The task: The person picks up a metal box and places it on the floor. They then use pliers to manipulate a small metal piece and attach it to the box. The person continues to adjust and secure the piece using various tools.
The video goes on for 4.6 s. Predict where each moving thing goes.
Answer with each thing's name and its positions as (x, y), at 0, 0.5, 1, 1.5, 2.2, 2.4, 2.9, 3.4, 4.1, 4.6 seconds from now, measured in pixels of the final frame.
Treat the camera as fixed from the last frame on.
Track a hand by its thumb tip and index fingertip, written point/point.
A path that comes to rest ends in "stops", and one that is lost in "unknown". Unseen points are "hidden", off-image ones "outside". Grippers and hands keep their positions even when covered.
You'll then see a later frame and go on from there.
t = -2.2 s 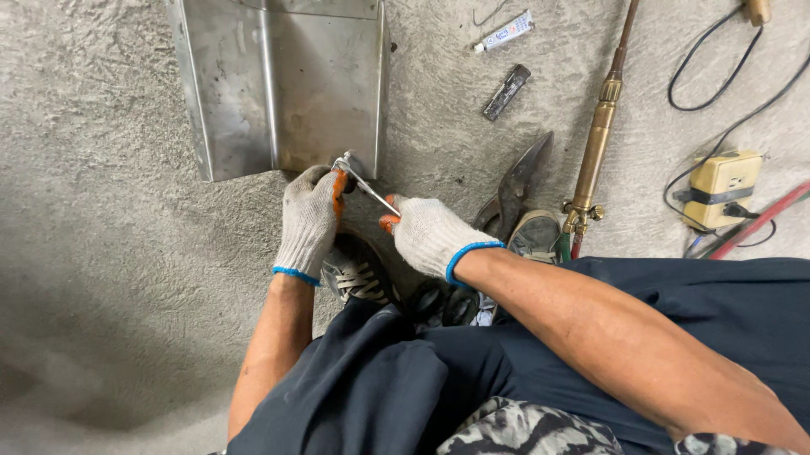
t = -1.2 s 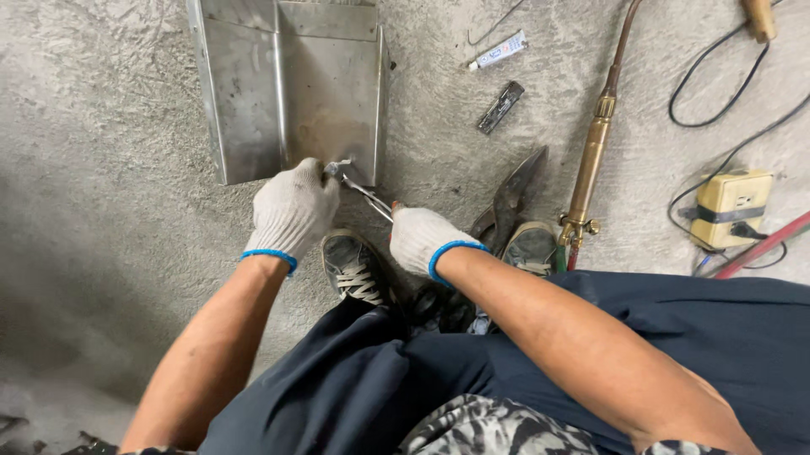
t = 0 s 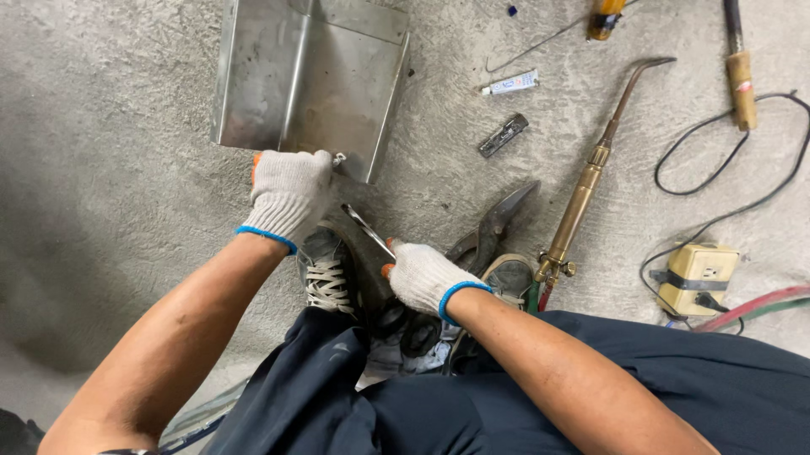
small crumpled silver adhesive tube: (335, 159) (317, 161) (332, 175) (320, 180) (322, 180) (323, 177) (324, 174) (323, 171) (331, 174) (329, 178)
metal slip-joint pliers: (371, 234) (376, 221) (370, 210) (367, 212) (355, 217) (356, 213) (355, 211) (353, 216) stops
left hand: (332, 172)/(319, 172) (325, 180)/(325, 159) (330, 209)/(319, 153) (311, 200)/(320, 195) (312, 195)/(313, 185) (322, 212)/(304, 172) (326, 216)/(312, 178) (325, 205)/(315, 177) (323, 188)/(323, 181) (327, 189)/(323, 189)
right hand: (386, 270)/(391, 247) (382, 256)/(387, 241) (378, 240)/(376, 212) (369, 245)/(370, 222) (365, 250)/(367, 215) (356, 236)/(373, 229) (357, 236)/(374, 243) (348, 234)/(367, 245) (375, 242)/(378, 218) (380, 240)/(383, 224)

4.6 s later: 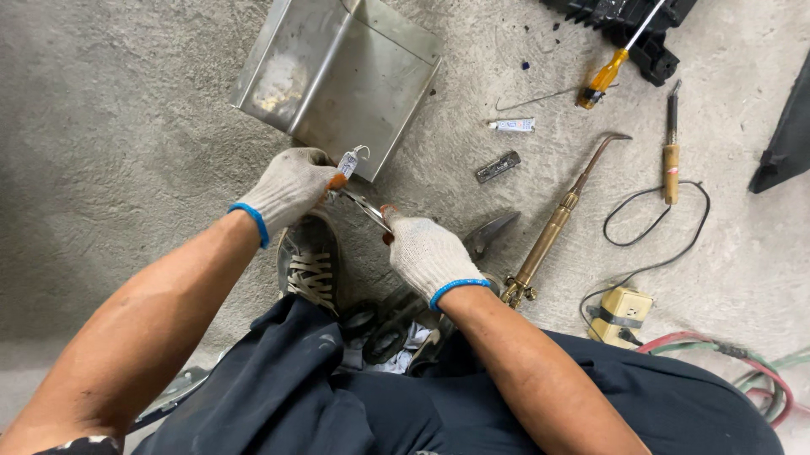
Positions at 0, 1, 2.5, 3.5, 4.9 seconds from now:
small crumpled silver adhesive tube: (346, 168) (349, 162) (345, 149) (355, 130) (353, 165)
metal slip-joint pliers: (371, 212) (386, 208) (398, 202) (394, 208) (390, 184)
left hand: (344, 178)/(333, 177) (357, 158)/(336, 163) (336, 143)/(342, 149) (346, 131)/(354, 128) (352, 167)/(339, 171)
right hand: (391, 236)/(392, 222) (397, 242)/(406, 231) (409, 241)/(423, 241) (409, 245)/(414, 230) (420, 220)/(413, 184)

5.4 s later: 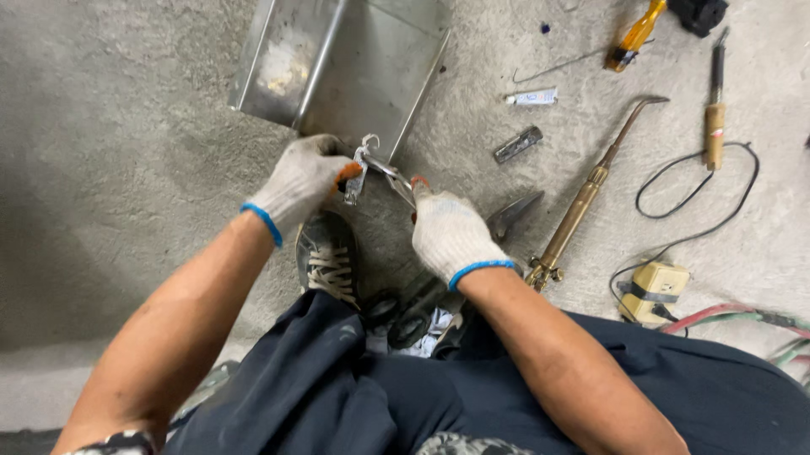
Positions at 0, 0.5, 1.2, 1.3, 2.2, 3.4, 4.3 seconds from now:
small crumpled silver adhesive tube: (357, 174) (348, 152) (356, 142) (358, 143) (359, 154) (343, 124) (345, 123)
metal slip-joint pliers: (400, 185) (401, 187) (417, 190) (421, 178) (438, 179) (453, 200) (453, 200)
tiny dark blue tube cap: (544, 28) (544, 28) (544, 28) (544, 28) (544, 28) hidden (387, 93)
left hand: (359, 165)/(354, 164) (346, 147)/(346, 147) (351, 152)/(347, 137) (353, 150)/(351, 134) (353, 149)/(352, 139) (331, 129)/(324, 115) (335, 137)/(337, 111)
right hand: (426, 214)/(422, 176) (420, 225)/(423, 197) (442, 228)/(442, 207) (443, 217)/(440, 183) (456, 212)/(470, 217) outside (407, 84)/(399, 54)

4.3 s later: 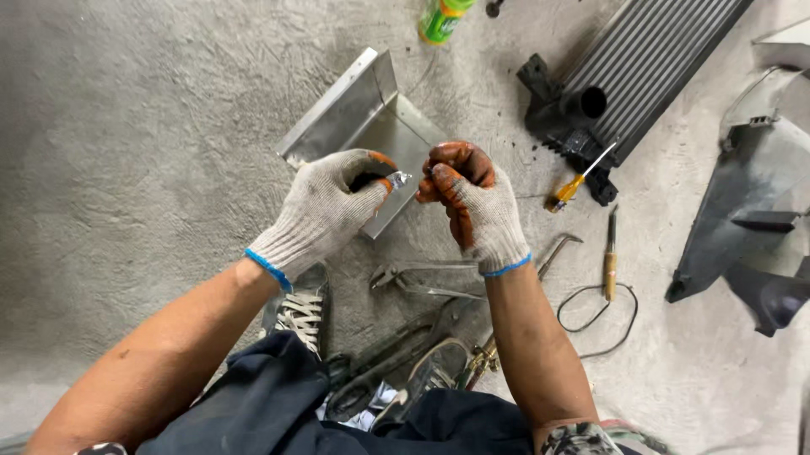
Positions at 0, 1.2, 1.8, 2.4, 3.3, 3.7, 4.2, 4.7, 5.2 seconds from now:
small crumpled silver adhesive tube: (395, 181) (387, 206) (387, 207) (386, 213) (374, 211) (373, 223) (372, 225) (386, 225) (391, 214)
tiny dark blue tube cap: (428, 171) hidden (400, 200) (393, 205) (384, 211) (376, 221) (373, 222) hidden hidden
left hand: (388, 187)/(389, 172) (386, 207)/(380, 198) (382, 206)/(378, 199) (378, 210)/(376, 204) (369, 215)/(362, 202) (369, 224)/(366, 214) (368, 222)/(371, 214) (386, 227)/(380, 216) (388, 214)/(387, 203)
right hand: (443, 169)/(440, 151) (401, 198)/(399, 175) (414, 205)/(409, 176) (403, 212)/(396, 178) (392, 205)/(391, 208) (385, 231)/(388, 214) (385, 229)/(385, 211) (401, 205)/(407, 232) (403, 204)/(399, 217)

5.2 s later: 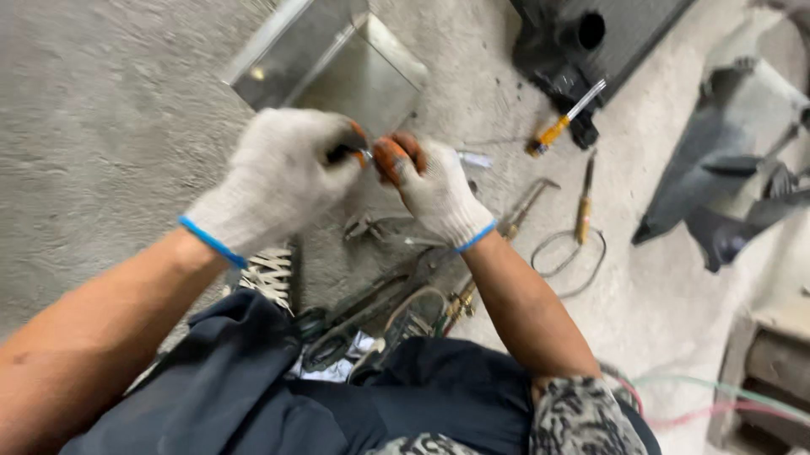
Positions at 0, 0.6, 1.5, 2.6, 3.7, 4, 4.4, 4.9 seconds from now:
small crumpled silver adhesive tube: (366, 157) (350, 173) (344, 171) (358, 170) (343, 163) (342, 167) stops
tiny dark blue tube cap: hidden hidden hidden (391, 147) (354, 159) (350, 163) stops
left hand: (363, 156)/(361, 143) (344, 179)/(342, 164) (335, 174)/(332, 159) (348, 175)/(347, 165) (342, 165)/(336, 151) (336, 172)/(332, 161) stops
right hand: (379, 146)/(374, 161) (359, 162)/(360, 155) (364, 161)/(355, 161) (401, 155)/(384, 146) (361, 168)/(356, 143) (360, 174)/(351, 152) stops

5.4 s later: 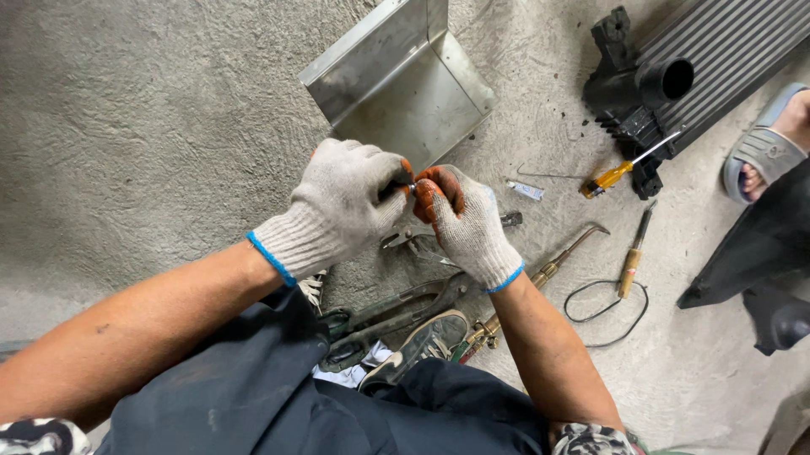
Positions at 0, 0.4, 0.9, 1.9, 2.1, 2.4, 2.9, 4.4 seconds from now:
small crumpled silver adhesive tube: (410, 188) (413, 190) (407, 181) (398, 202) (390, 216) (397, 186) (338, 145) (159, 140)
tiny dark blue tube cap: (415, 185) (414, 183) (413, 180) hidden hidden hidden (336, 158) hidden
large dark tin snips: (402, 311) (402, 311) (402, 311) (402, 311) (402, 311) (402, 311) (402, 311) (294, 207)
left hand: (409, 197)/(401, 185) (402, 199)/(404, 182) (401, 190)/(397, 174) (410, 190)/(404, 183) (409, 203)/(404, 193) (356, 164)/(380, 164) (358, 163)/(361, 154) (171, 145)/(144, 131)
right hand: (424, 183)/(418, 188) (432, 173)/(420, 199) (426, 187)/(424, 182) (425, 178)/(432, 180) (420, 192)/(428, 199) (417, 197)/(414, 220) (397, 319)/(374, 297) (351, 219)/(320, 191)

